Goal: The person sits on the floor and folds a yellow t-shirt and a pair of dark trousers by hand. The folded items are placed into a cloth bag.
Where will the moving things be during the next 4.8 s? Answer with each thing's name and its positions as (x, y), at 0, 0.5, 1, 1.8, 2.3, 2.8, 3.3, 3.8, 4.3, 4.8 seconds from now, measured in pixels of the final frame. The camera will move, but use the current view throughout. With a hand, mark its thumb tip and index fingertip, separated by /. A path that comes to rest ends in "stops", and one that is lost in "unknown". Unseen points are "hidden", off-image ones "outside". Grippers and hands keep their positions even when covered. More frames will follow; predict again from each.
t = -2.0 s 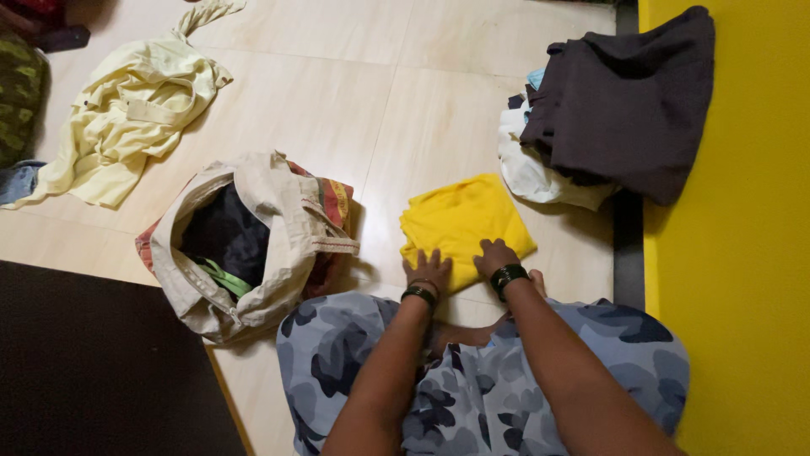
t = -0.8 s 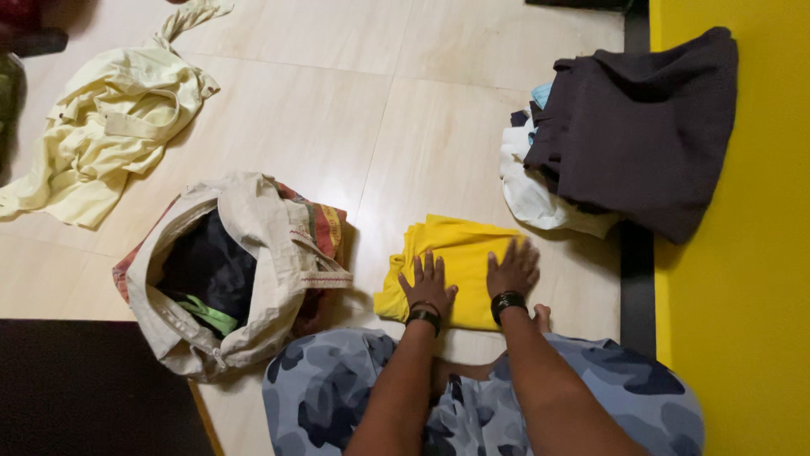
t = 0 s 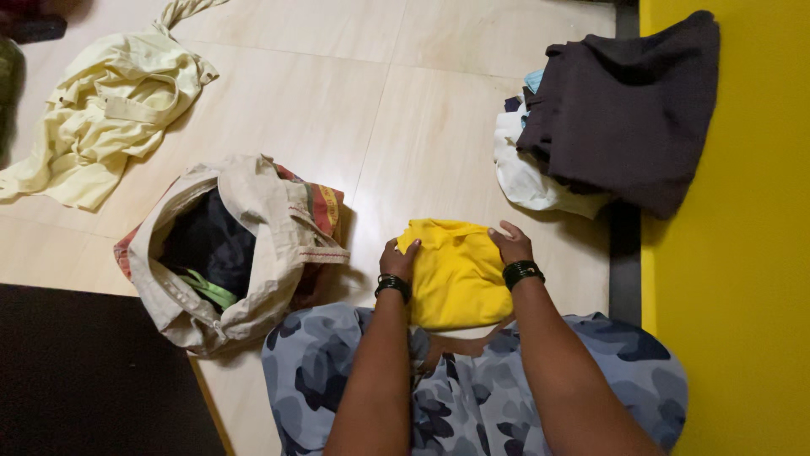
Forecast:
yellow t-shirt: (456, 272) (455, 219) (428, 224) (453, 250) (455, 255) (456, 254) (455, 256) (455, 257) (438, 259) (436, 260)
left hand: (418, 244)/(403, 242) (396, 243)/(396, 229) (414, 267)/(407, 240) (436, 250)/(422, 223) (454, 265)/(437, 235) (455, 266)/(438, 235) (454, 268)/(437, 237) (451, 271)/(435, 236) (412, 249)/(381, 229) (393, 258)/(379, 276)
right hand: (489, 230)/(501, 222) (535, 209)/(537, 194) (471, 247)/(478, 229) (461, 241)/(470, 228) (461, 257)/(475, 229) (460, 257)/(475, 228) (460, 262)/(475, 229) (473, 257)/(489, 230) (465, 272)/(481, 275) (463, 239)/(479, 227)

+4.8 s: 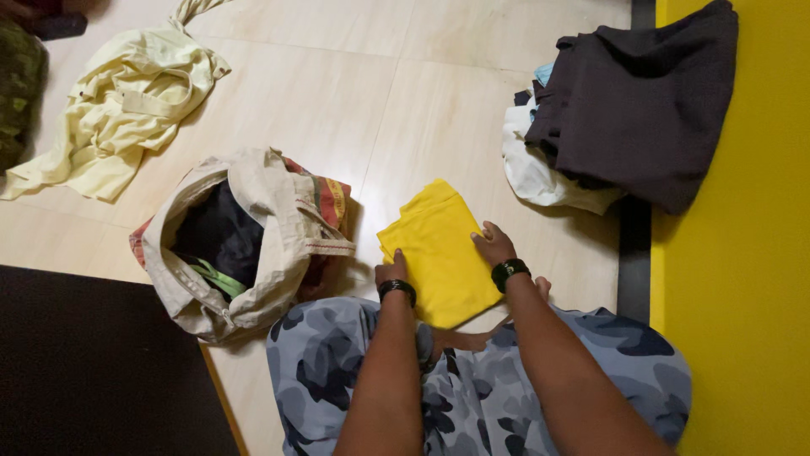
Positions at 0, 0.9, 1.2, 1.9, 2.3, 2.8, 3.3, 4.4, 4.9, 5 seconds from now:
yellow t-shirt: (443, 253) (448, 194) (449, 243) (447, 261) (441, 252) (470, 266) (482, 261) (249, 186) (228, 226) (228, 228)
left hand: (400, 251)/(386, 270) (389, 214)/(387, 203) (412, 242)/(402, 249) (414, 261)/(395, 262) (413, 249)/(384, 228) (466, 284)/(458, 230) (464, 266)/(462, 244) (262, 221)/(248, 204) (220, 245)/(194, 240) (224, 242)/(177, 225)
right hand: (471, 232)/(486, 220) (501, 202)/(498, 192) (484, 235)/(488, 237) (479, 252)/(498, 247) (473, 246)/(475, 233) (496, 265)/(488, 245) (571, 208)/(539, 191) (484, 245)/(477, 230) (483, 251)/(479, 240) (478, 257)/(475, 245)

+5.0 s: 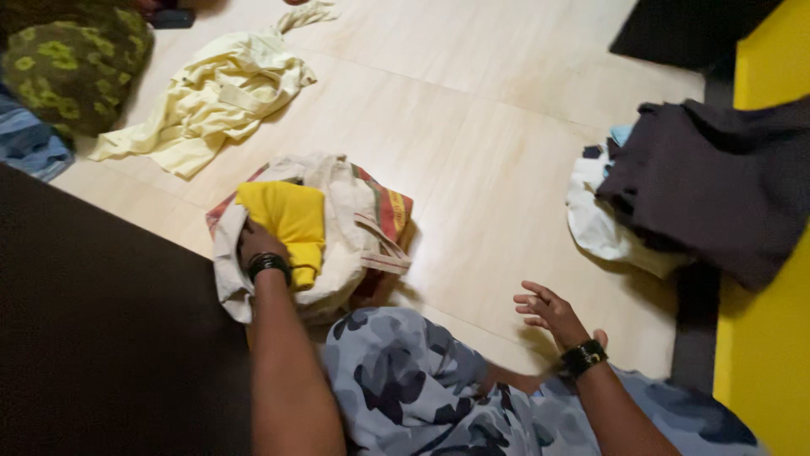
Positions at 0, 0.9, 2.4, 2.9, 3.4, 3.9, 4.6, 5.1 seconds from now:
yellow t-shirt: (287, 225) (306, 233) (301, 252) stops
dark trousers: (715, 185) (715, 185) (712, 183) (713, 186) (702, 179) (712, 189) (699, 180) (752, 267)
left hand: (281, 238)/(244, 214) (309, 253)/(281, 228) (480, 306)/(470, 274) (459, 288)/(452, 267) (454, 289)/(445, 267) (453, 289)/(444, 266) (458, 287)/(447, 260) (467, 286)/(455, 258)
right hand: (529, 298)/(524, 286) (377, 238)/(373, 224) (645, 248)/(711, 209) (741, 241)/(741, 233) (706, 251)/(711, 237) (630, 171)/(654, 164) (737, 194)/(738, 192) outside

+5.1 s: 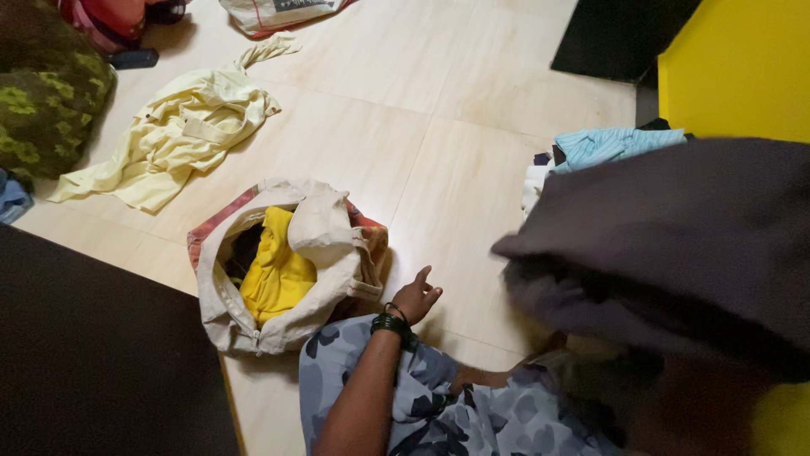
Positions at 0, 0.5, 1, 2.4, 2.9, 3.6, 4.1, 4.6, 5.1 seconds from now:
dark trousers: (671, 247) (531, 177) (458, 226) (455, 229) (457, 228) (457, 228) (455, 229) (454, 232) (451, 237)
left hand: (439, 291)/(425, 267) (402, 259)/(389, 243) (404, 254)/(385, 239) (423, 301)/(397, 277) (422, 297)/(400, 280) (430, 297)/(409, 281) (412, 296)/(397, 271) (409, 290)/(404, 283) (417, 292)/(403, 275)
right hand: (711, 188)/(705, 170) (618, 130)/(626, 91) (467, 316)/(469, 309) (516, 281)/(526, 279) (512, 279)/(516, 287) (523, 277)/(535, 264) (522, 284)/(523, 269) (513, 292)/(519, 292) (501, 288)/(512, 276)

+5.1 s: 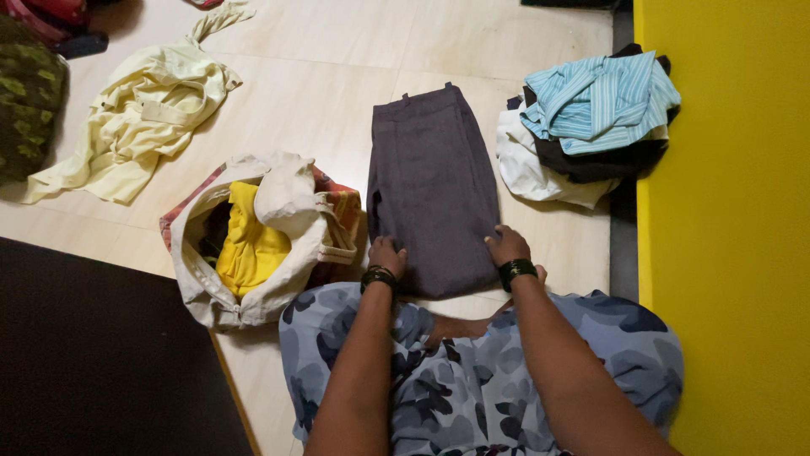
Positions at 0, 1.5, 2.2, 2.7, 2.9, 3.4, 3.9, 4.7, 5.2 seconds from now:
dark trousers: (432, 193) (429, 205) (432, 210) (431, 209) (434, 203) (431, 246) (434, 248) (438, 263) (438, 235)
left hand: (404, 252)/(389, 237) (412, 242)/(402, 230) (404, 235)/(398, 225) (382, 228)/(385, 219) (340, 228)/(351, 216) (422, 275)/(422, 268) (391, 268)/(400, 255) (426, 337)/(435, 326) (397, 295)/(402, 286)
right hand: (487, 239)/(498, 226) (464, 248)/(478, 229) (463, 212)/(479, 211) (445, 194)/(438, 162) (435, 287)/(409, 294) (470, 334)/(450, 291) (456, 336)/(434, 311) (487, 324)/(477, 276) (496, 288)/(498, 258)

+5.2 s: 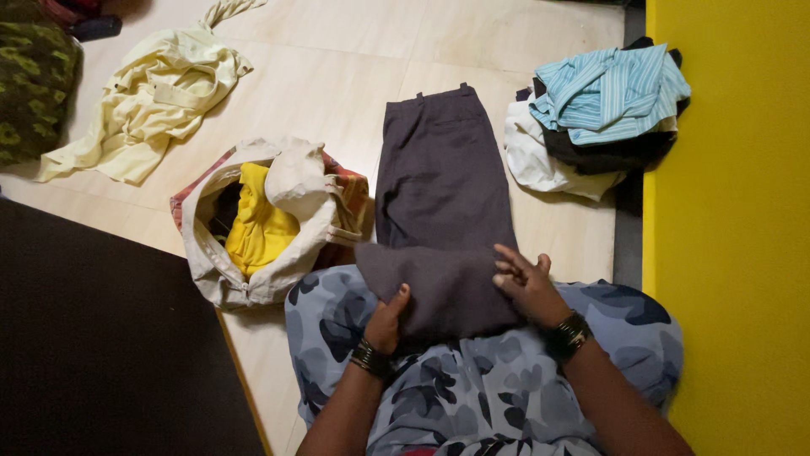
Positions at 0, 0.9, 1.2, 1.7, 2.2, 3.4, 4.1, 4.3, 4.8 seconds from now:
dark trousers: (443, 228) (442, 246) (452, 262) (451, 181) (445, 196) (442, 192) stops
left hand: (402, 285)/(406, 278) (378, 413)/(404, 341) (377, 418)/(389, 361) (375, 148)/(371, 134) (404, 228)/(393, 220) (394, 238)/(389, 230) (387, 238)/(384, 227) (403, 241)/(399, 240) (417, 270)/(397, 263)
right hand: (499, 281)/(501, 252) (582, 374)/(535, 301) (591, 372)/(581, 322) (534, 130)/(545, 103) (507, 204)/(513, 194) (501, 225)/(504, 234) (516, 232)/(521, 226) (516, 234)/(514, 227) (493, 265)/(510, 257)

